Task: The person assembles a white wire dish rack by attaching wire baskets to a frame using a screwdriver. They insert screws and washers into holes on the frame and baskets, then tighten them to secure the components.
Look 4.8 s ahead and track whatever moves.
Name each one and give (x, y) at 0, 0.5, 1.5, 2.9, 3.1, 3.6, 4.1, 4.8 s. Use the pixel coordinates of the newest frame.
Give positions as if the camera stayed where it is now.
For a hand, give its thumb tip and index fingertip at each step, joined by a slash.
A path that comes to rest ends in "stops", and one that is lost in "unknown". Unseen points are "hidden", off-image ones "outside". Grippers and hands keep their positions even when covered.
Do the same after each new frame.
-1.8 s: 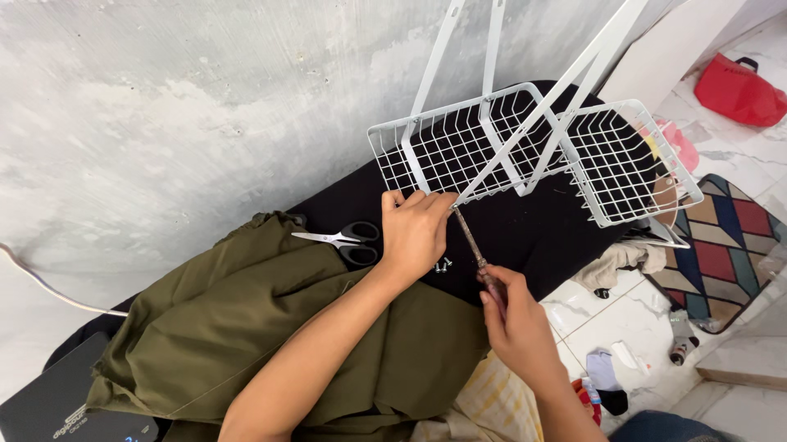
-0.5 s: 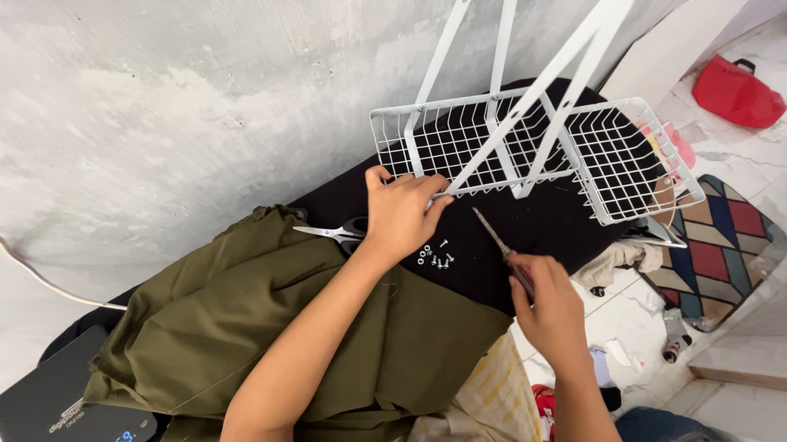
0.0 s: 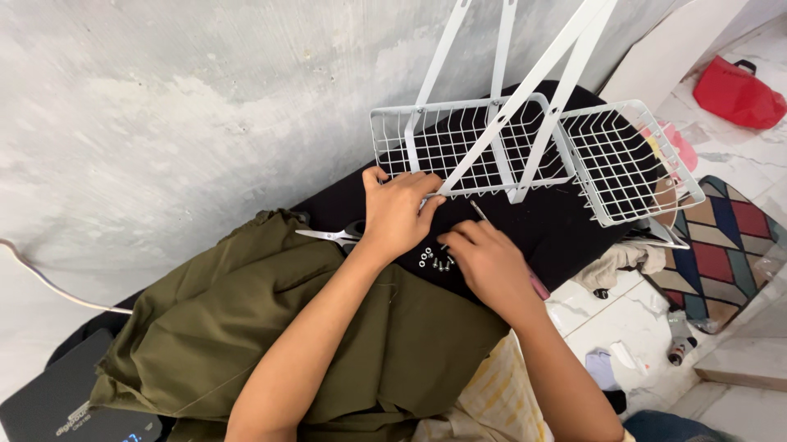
small silver screw: (443, 246) (520, 239) (528, 224) (517, 187) (516, 186) (515, 184) (518, 186) hidden
left hand: (441, 196)/(438, 194) (477, 237)/(477, 231) (520, 185)/(504, 184) (508, 184)/(506, 180) (507, 185)/(507, 178) (512, 184)/(507, 181) stops
right hand: (451, 252)/(442, 241) (520, 240)/(526, 232) (527, 226)/(528, 219) (520, 187)/(524, 182) (520, 186)/(525, 184) (517, 182)/(537, 178) (524, 185)/(526, 181) (563, 220)/(559, 209)

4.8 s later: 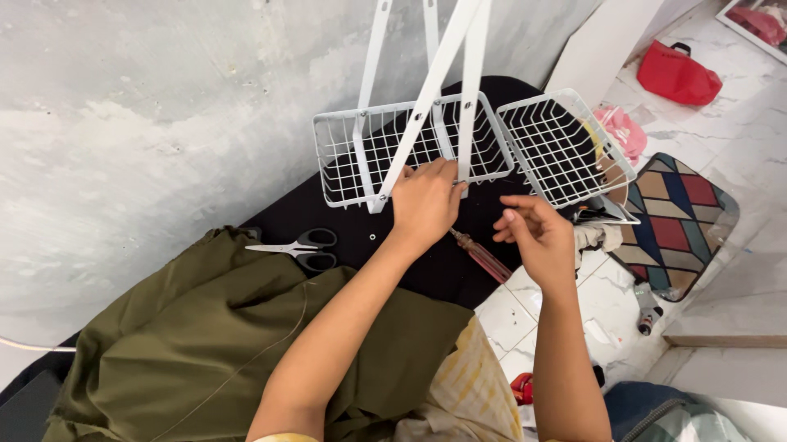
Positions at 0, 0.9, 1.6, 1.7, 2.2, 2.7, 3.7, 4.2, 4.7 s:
small silver screw: hidden (469, 218) (471, 198) (469, 195) (458, 186) stops
small silver washer: (371, 236) (371, 236) (371, 236) (371, 236) (371, 236) (371, 236) hidden hidden (440, 170)
left hand: (461, 185)/(454, 177) (446, 207)/(440, 196) (458, 188)/(447, 183) (458, 186)/(448, 183) (452, 188)/(446, 185) (455, 188)/(446, 187) (402, 239)/(396, 231) (371, 235)/(376, 229) (445, 171)/(445, 168)
right hand: (508, 211)/(504, 200) (483, 225)/(480, 213) (472, 201)/(477, 194) (472, 198)/(475, 190) (460, 187)/(466, 182) (468, 184)/(469, 179) (464, 185)/(466, 186) stops

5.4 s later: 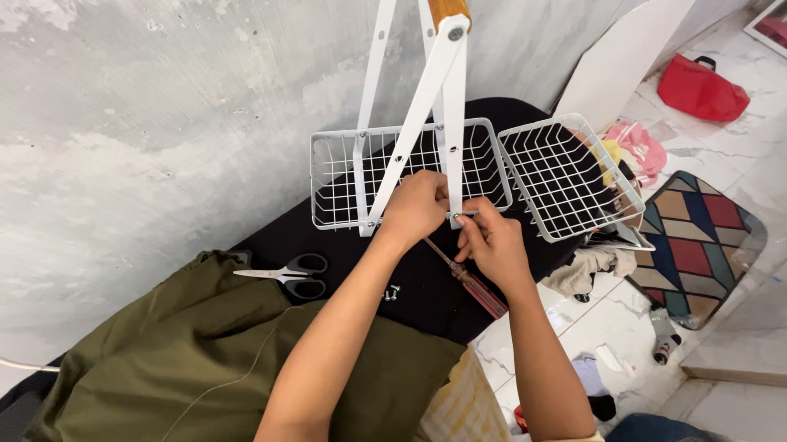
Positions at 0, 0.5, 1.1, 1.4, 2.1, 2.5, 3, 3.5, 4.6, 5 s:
red-handled screwdriver: (460, 273) (460, 273) (460, 273) (460, 273) (460, 273) (460, 273) (460, 273) (460, 273) (461, 276) (507, 277)
right hand: (458, 219)/(458, 214) (458, 218)/(459, 213) (458, 219)/(459, 214) (459, 218)/(459, 213) (458, 218)/(459, 212) (459, 217)/(461, 211) (460, 218)/(462, 209) (459, 215)/(467, 206) (474, 302)/(482, 283) (517, 309)/(528, 287)

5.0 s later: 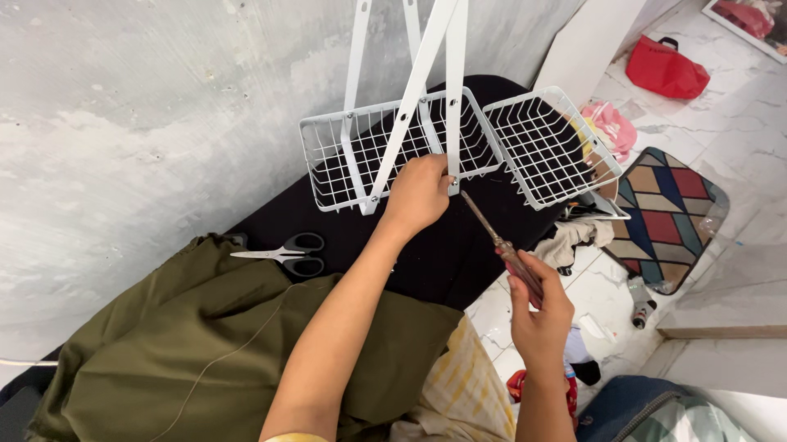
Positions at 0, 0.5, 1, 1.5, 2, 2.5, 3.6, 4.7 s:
red-handled screwdriver: (503, 247) (495, 240) (485, 242) (486, 242) (488, 241) (483, 242) (490, 241) (490, 241)
right hand: (513, 277)/(523, 255) (504, 264)/(512, 246) (490, 271)/(505, 265) (495, 270)/(506, 255) (497, 264)/(510, 251) (491, 277)/(506, 264) (505, 269)/(515, 256) (510, 271)/(514, 256)

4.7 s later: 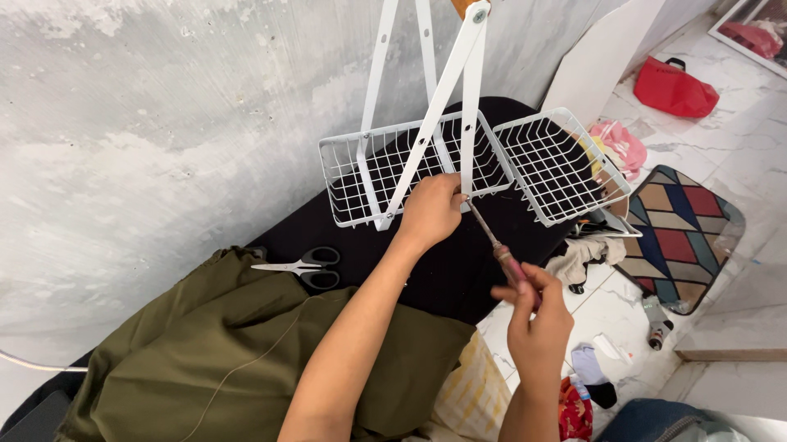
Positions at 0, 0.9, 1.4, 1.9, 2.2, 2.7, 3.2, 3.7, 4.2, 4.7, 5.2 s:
right hand: (522, 281)/(526, 266) (515, 280)/(530, 269) (509, 283)/(529, 268) (506, 285)/(525, 267) (523, 279)/(523, 266) (516, 281)/(525, 269) (515, 278)/(526, 268) (509, 284)/(527, 270) (507, 281)/(525, 269) (524, 279)/(508, 262) (496, 283)/(513, 268)

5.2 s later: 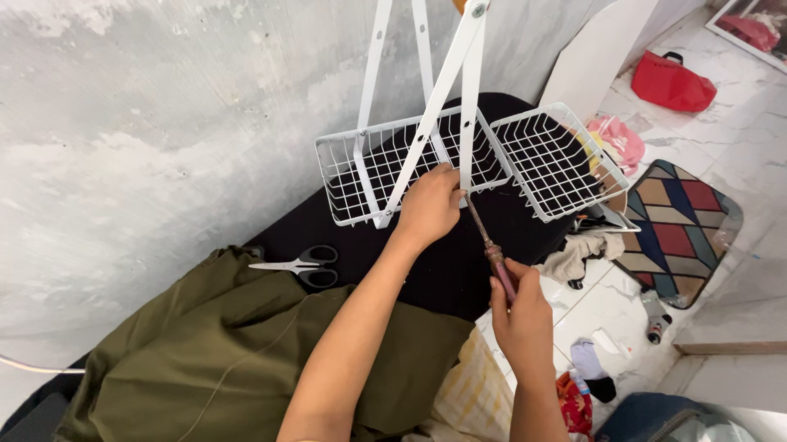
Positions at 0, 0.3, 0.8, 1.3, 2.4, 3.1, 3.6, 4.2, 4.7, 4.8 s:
red-handled screwdriver: (493, 252) (491, 250) (489, 251) (490, 246) (491, 247) (486, 243) (487, 244) (498, 253) (469, 250) (466, 247)
left hand: (462, 193)/(458, 192) (461, 192)/(459, 191) (462, 189)/(458, 189) (459, 193)/(467, 179) (454, 194)/(463, 179) (450, 193)/(461, 183) (450, 194)/(460, 185) (461, 195)/(460, 185) (462, 194)/(455, 186) (463, 196)/(454, 189)
right hand: (495, 280)/(512, 265) (505, 270)/(503, 261) (497, 271)/(500, 257) (489, 265)/(492, 245) (503, 260)/(497, 243) (489, 260)/(482, 254) (500, 254)/(491, 250) (515, 265)/(503, 258) (471, 266)/(469, 246) (465, 260)/(465, 242)

